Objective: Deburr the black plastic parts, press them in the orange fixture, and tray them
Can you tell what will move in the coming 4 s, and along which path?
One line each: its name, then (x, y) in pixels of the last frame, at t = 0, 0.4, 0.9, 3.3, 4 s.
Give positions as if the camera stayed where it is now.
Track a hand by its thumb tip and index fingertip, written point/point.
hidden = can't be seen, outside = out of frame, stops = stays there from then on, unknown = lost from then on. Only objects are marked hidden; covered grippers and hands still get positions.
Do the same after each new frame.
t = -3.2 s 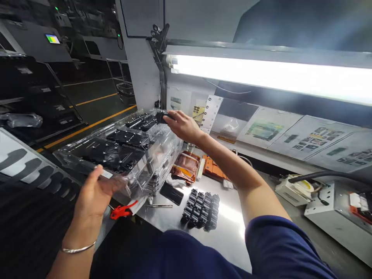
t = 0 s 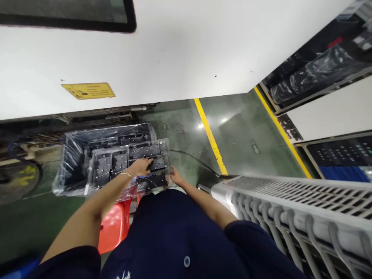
clear tray filled with black parts: (129, 168) (129, 168) (130, 167) (118, 153) (121, 157)
black plastic part: (152, 164) (142, 156) (150, 162) hidden hidden
left hand: (151, 168)/(152, 163) (138, 152)/(146, 160) (145, 163)/(149, 162) (120, 150)/(121, 147) (117, 172)/(118, 159)
right hand: (170, 177)/(168, 166) (170, 176)/(169, 166) (170, 177)/(169, 167) (112, 168)/(108, 169) (143, 166)/(146, 159)

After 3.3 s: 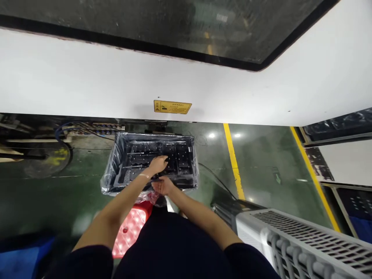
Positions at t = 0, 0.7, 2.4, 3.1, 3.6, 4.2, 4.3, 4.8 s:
left hand: (167, 162)/(167, 158) (157, 182)/(158, 168) outside unknown
right hand: (157, 179)/(153, 179) (185, 182)/(187, 175) outside unknown

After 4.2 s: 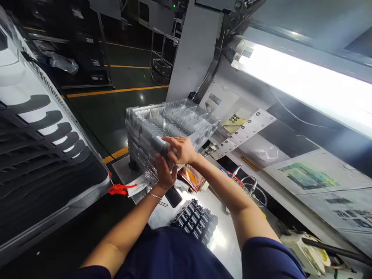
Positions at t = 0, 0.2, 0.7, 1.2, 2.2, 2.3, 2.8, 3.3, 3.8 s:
empty clear plastic tray: (171, 124) (169, 124) (163, 102) (161, 109) (158, 121) (162, 123) (166, 115) (177, 122) (177, 122)
left hand: (175, 167)/(163, 158) (175, 167)/(164, 157) (173, 169)/(169, 159) (173, 169)/(169, 159) (150, 164)/(139, 150) (145, 150)/(139, 136) (161, 144)/(164, 135) (194, 199)/(194, 194) (201, 196)/(198, 188)
right hand: (168, 150)/(161, 139) (169, 142)/(164, 132) (173, 87)/(181, 97) unknown

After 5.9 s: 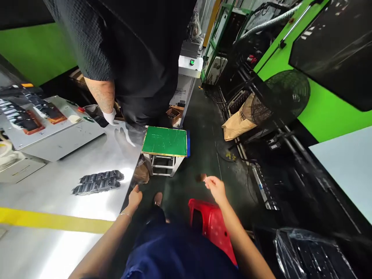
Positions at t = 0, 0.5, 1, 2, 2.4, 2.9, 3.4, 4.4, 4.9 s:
amber film strip: (201, 177) (185, 184) (182, 191) outside outside outside outside outside outside
right hand: (206, 177)/(206, 180) (190, 184)/(190, 192) (187, 190)/(186, 194) outside outside outside outside outside outside

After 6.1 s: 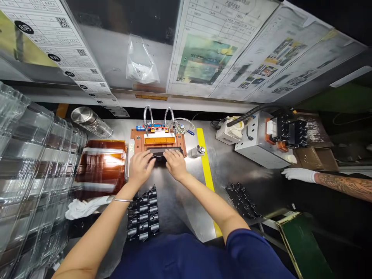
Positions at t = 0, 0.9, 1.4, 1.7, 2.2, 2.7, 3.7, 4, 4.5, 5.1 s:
black plastic part: (160, 153) (160, 143) (160, 141) (159, 161) (160, 200) (97, 225) hidden hidden hidden hidden
amber film strip: hidden hidden hidden hidden hidden hidden (101, 189) (101, 178) (99, 178) (93, 186)
left hand: (154, 160)/(154, 157) (157, 148)/(157, 145) (147, 142)/(142, 140) (151, 168)/(142, 158) (136, 241)/(146, 245) unknown
right hand: (167, 162)/(162, 155) (192, 130)/(189, 131) (176, 142)/(176, 135) (177, 168)/(177, 154) (149, 265)/(139, 251) (130, 233)/(122, 228) (110, 190)/(114, 189) (113, 189)/(112, 189) (93, 193)/(93, 190) (97, 197)/(95, 200)

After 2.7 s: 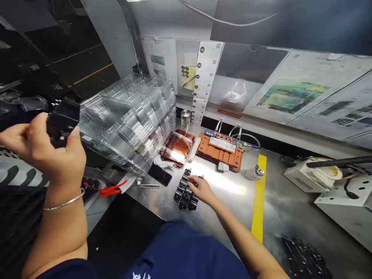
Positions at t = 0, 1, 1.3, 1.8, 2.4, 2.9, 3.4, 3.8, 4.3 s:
black plastic part: (178, 166) (107, 129) (107, 129) hidden hidden hidden hidden hidden hidden
amber film strip: hidden (175, 156) (179, 150) (184, 146) (182, 147) (202, 153) (230, 172) (241, 177) (234, 177)
right hand: (190, 183)/(185, 179) (180, 160)/(181, 161) (182, 159)/(181, 160) (179, 151)/(178, 151) (182, 153)/(180, 155) (214, 155)/(214, 157) (236, 176)/(234, 177) (243, 187)/(238, 185) (238, 182)/(235, 183)

